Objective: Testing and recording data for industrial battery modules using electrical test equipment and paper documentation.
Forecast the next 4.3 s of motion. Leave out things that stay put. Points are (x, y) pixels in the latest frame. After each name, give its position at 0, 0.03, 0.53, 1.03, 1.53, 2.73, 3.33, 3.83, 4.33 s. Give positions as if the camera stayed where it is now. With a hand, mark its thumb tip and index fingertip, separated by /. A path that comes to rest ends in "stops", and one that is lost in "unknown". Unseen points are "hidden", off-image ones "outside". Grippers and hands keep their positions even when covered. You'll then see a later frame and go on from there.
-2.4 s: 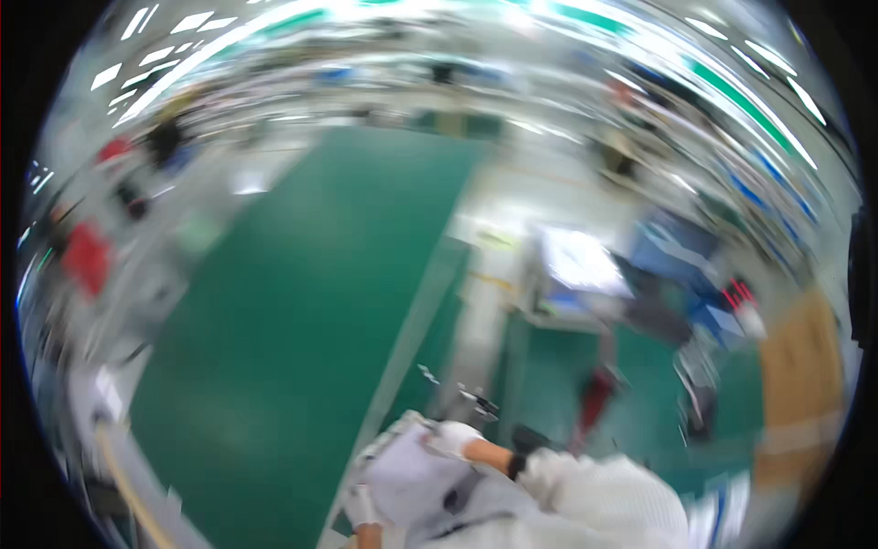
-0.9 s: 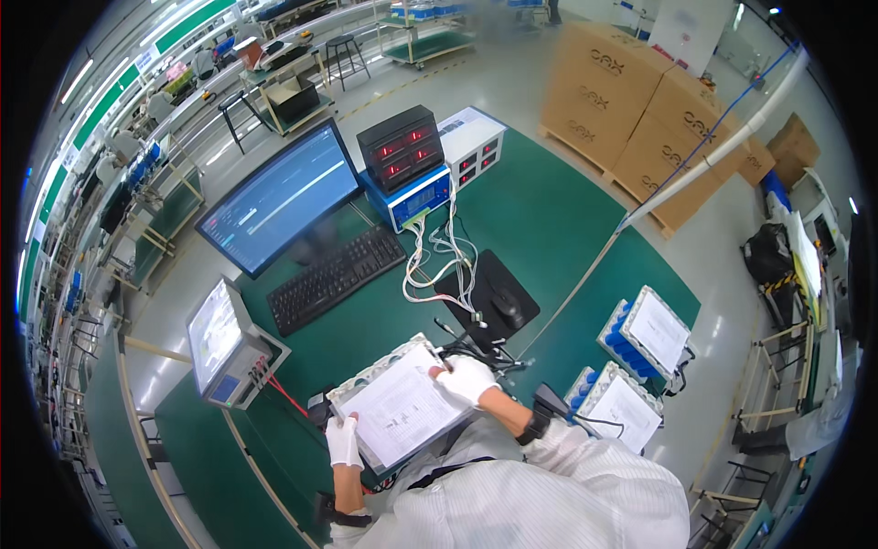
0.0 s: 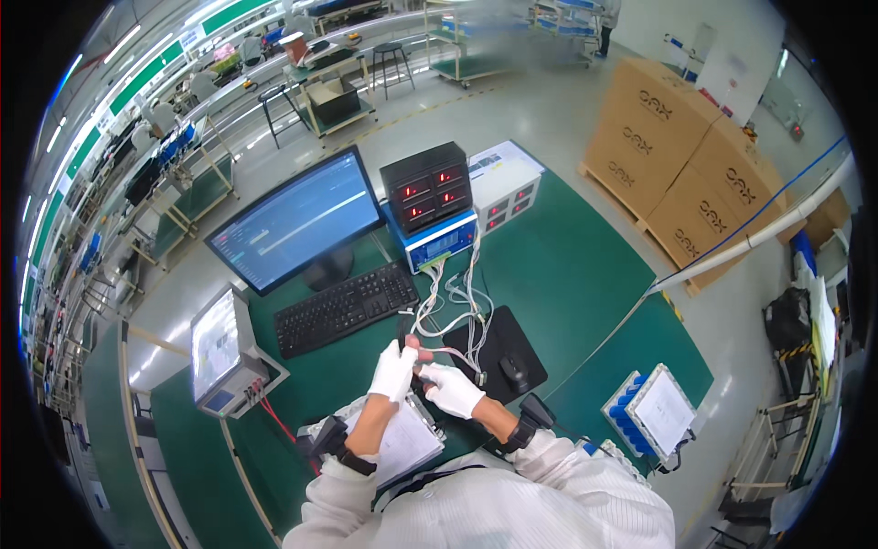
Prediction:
left hand: (410, 349)/(411, 345) (415, 339)/(421, 339) (429, 348)/(430, 349) (451, 329)/(445, 325) (448, 332)/(443, 331) (462, 374)/(463, 379) (454, 380)/(451, 383) (453, 380)/(448, 384) (463, 382)/(456, 386)
right hand: (431, 384)/(418, 368) (433, 385)/(416, 371) (475, 319)/(481, 311) (470, 296)/(461, 295) (462, 309)/(454, 298) (486, 387)/(485, 379) (481, 345)/(463, 352) (475, 348)/(458, 352) (478, 352)/(457, 360)

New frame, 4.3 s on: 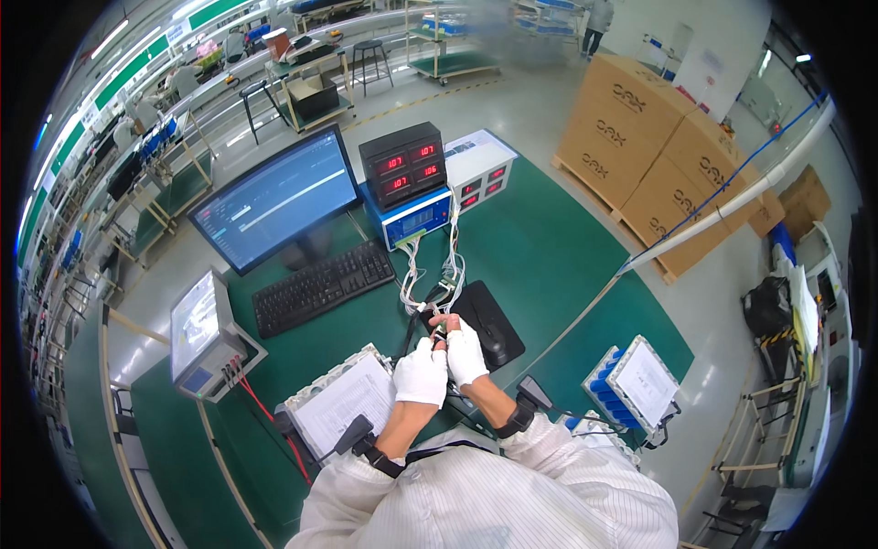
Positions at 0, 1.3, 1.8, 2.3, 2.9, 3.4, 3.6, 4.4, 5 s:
white test cable with pink wires and connector: (413, 302) (396, 319) stops
left hand: (439, 346)/(433, 351) (291, 463)/(285, 468) (310, 454)/(281, 448) (301, 444)/(285, 436) (305, 452)/(299, 443) (302, 435)/(281, 432) (324, 433)/(301, 423) (338, 425)/(313, 416) (337, 426)/(312, 417)
right hand: (453, 315)/(433, 325) (495, 348)/(500, 322) (491, 351)/(493, 328) (488, 352)/(490, 332) stops

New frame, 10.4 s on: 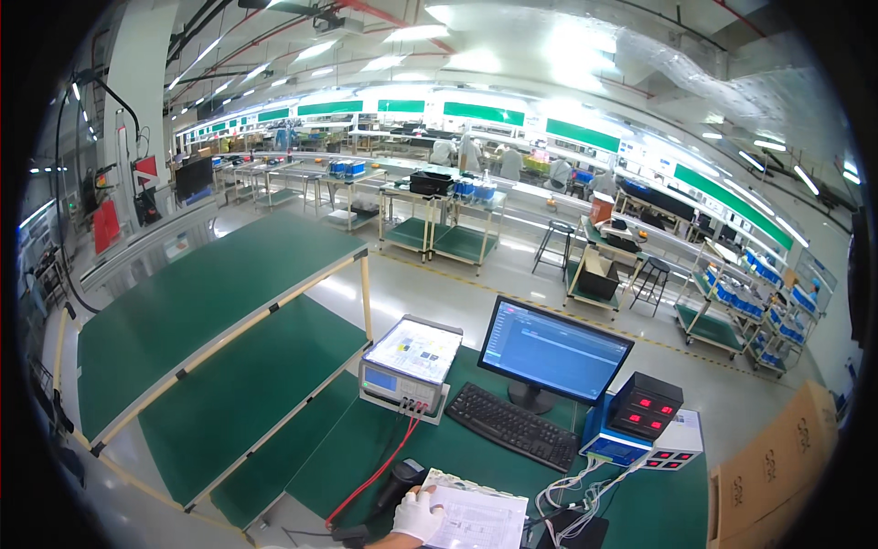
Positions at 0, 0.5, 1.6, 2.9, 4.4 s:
black handheld barcode scanner: (402, 479) (404, 477) (381, 475) (377, 489) (401, 477)
left hand: (442, 507)/(432, 488) (426, 497)/(421, 482) (381, 489)/(375, 477) (370, 503)/(368, 497) (419, 497)/(411, 477)

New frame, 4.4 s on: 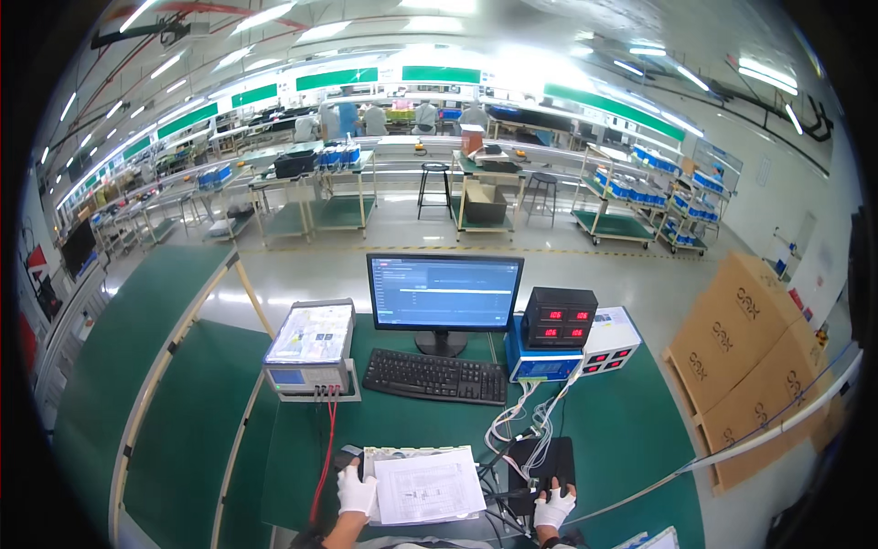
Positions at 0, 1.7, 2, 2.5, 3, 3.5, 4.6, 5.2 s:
left hand: (371, 479)/(355, 462) (384, 486)/(371, 467) (382, 484)/(371, 466) (395, 481)/(380, 466) (382, 485)/(370, 470) (379, 486)/(371, 468) (351, 470)/(358, 470) (405, 422)/(401, 427)
right hand: (543, 498)/(555, 482) (555, 444)/(546, 442) (555, 427)/(546, 423) (570, 431)/(555, 435) (540, 480)/(536, 481) (563, 466)/(551, 461) (455, 477)/(461, 487) (400, 538)/(408, 527)

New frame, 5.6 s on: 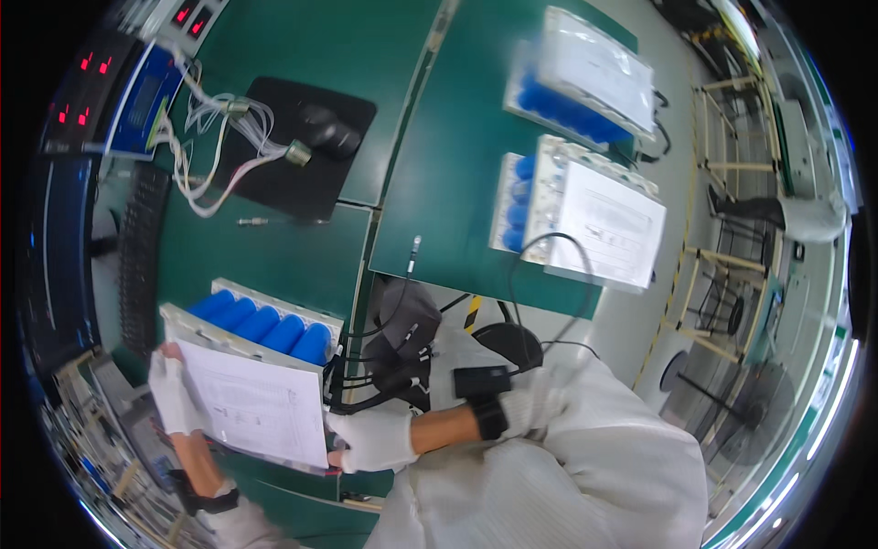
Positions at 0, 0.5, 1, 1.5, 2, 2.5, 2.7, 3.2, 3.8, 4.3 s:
blue-cell battery module with paper sheet on top: (254, 388) (274, 384) (266, 394) stops
left hand: (171, 346)/(178, 343) (176, 352)/(183, 341) outside/(314, 540) (338, 432)/(338, 399) (529, 509)/(534, 500) (585, 418)/(601, 414) (529, 479)/(511, 505) (470, 434)/(478, 395) (500, 392)/(490, 396) (545, 399)/(538, 395)
right hand: (338, 460)/(330, 428) (391, 358)/(395, 353) (518, 485)/(501, 500) outside (342, 489)/(320, 478) (379, 426)/(369, 415) (389, 465)/(376, 454) outside (328, 386)/(330, 390) (431, 370)/(424, 369)

